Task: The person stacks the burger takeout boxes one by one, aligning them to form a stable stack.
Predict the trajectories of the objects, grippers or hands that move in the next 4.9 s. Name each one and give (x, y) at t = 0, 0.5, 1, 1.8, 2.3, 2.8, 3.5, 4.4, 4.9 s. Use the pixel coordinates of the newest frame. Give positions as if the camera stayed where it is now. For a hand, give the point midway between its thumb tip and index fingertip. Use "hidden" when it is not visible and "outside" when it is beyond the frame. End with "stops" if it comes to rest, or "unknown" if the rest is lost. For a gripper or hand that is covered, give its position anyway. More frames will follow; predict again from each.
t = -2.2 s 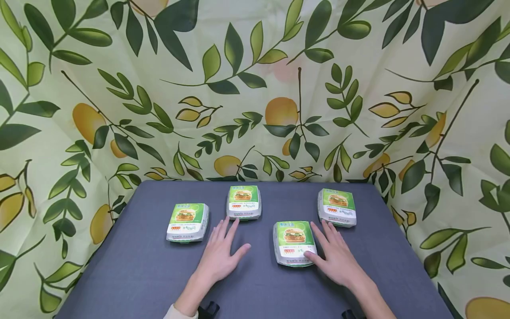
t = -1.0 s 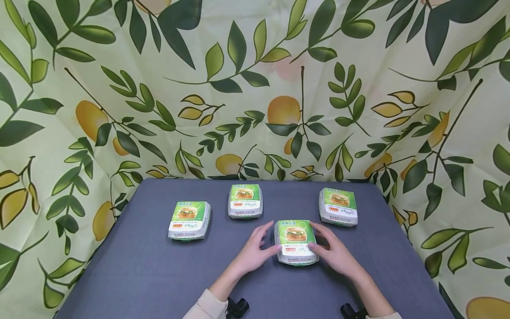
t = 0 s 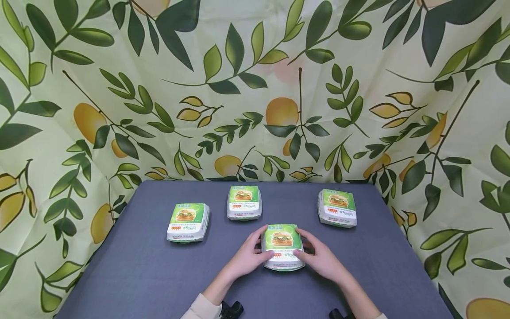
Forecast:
green and white burger box: (282, 247) (276, 249) (270, 250) stops
left hand: (274, 241) (266, 242) (261, 244) (262, 244) (260, 242) (245, 221) (241, 202) stops
right hand: (297, 241) (289, 244) (283, 246) stops

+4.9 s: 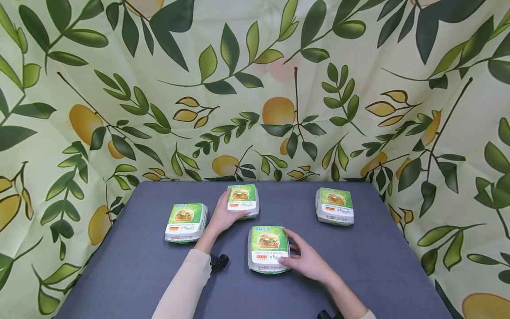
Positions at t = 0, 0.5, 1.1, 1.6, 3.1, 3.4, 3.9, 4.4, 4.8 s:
green and white burger box: (242, 201) (243, 202) (244, 203) (248, 207) (267, 228) (268, 230) (270, 234) stops

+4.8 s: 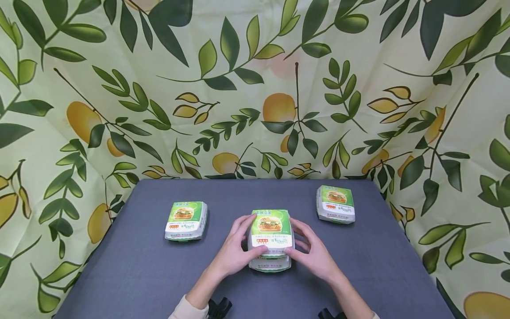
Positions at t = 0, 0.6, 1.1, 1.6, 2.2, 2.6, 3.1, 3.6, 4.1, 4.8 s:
right hand: (290, 235) (291, 237) (301, 234) (315, 230) (334, 222) (347, 214) (356, 205) (353, 204) (349, 206) (349, 207)

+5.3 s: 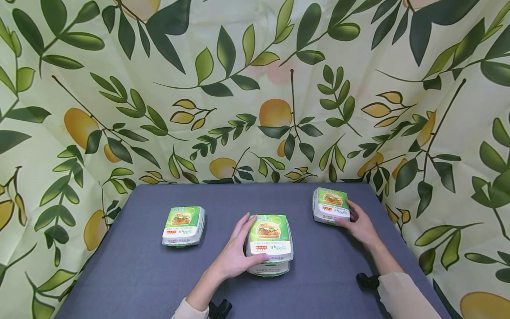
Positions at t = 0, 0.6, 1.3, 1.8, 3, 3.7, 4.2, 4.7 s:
green and white burger box: (331, 206) (326, 207) (317, 204) (299, 224) (304, 223) (310, 212) (306, 205) (299, 204)
right hand: (346, 210) (342, 211) (336, 208) (320, 223) (317, 225) (325, 215) (322, 210) (316, 209)

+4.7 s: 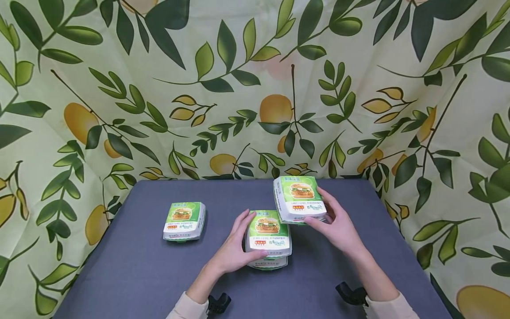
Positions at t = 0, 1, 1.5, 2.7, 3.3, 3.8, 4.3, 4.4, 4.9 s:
green and white burger box: (300, 199) (280, 210) (274, 214) (270, 218) stops
left hand: (263, 234) (257, 228) (259, 221) (256, 219) (256, 219) (251, 219) (231, 217) (227, 216) (196, 211)
right hand: (316, 204) (295, 215) (288, 220) stops

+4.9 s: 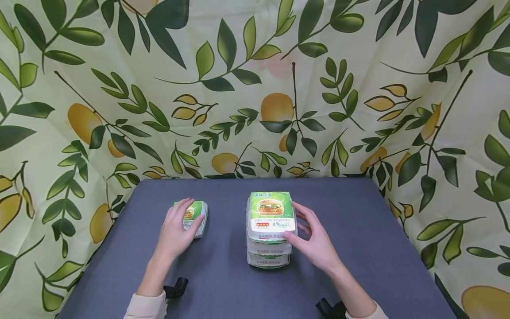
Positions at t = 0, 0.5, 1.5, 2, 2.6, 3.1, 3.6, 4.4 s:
green and white burger box: (187, 219) (187, 219) (196, 217) (204, 209) (212, 199) (215, 192) (223, 188) (244, 189)
left hand: (198, 210) (184, 214) (192, 218) (200, 210) (207, 201) (210, 195) (217, 191) (242, 194)

